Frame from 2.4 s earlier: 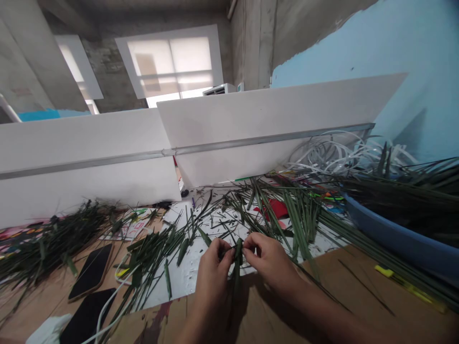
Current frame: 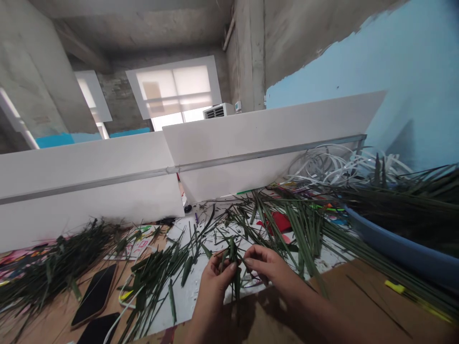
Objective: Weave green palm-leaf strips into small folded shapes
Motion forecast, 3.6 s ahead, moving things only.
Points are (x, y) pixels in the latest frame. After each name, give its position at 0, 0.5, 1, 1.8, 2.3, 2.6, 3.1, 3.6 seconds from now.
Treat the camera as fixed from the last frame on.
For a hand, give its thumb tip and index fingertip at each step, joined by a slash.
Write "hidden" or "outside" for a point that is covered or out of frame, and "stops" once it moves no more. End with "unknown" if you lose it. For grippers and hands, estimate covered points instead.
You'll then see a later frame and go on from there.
partly woven green palm-leaf piece: (234, 260) (242, 266) (241, 267) (243, 268) (242, 266) stops
left hand: (238, 264)/(229, 254) (250, 272)/(236, 264) (238, 260)/(235, 271) (239, 263)/(234, 269) (239, 261)/(234, 269) (242, 265)/(235, 268) (240, 264)/(236, 262) (239, 264)/(239, 254)

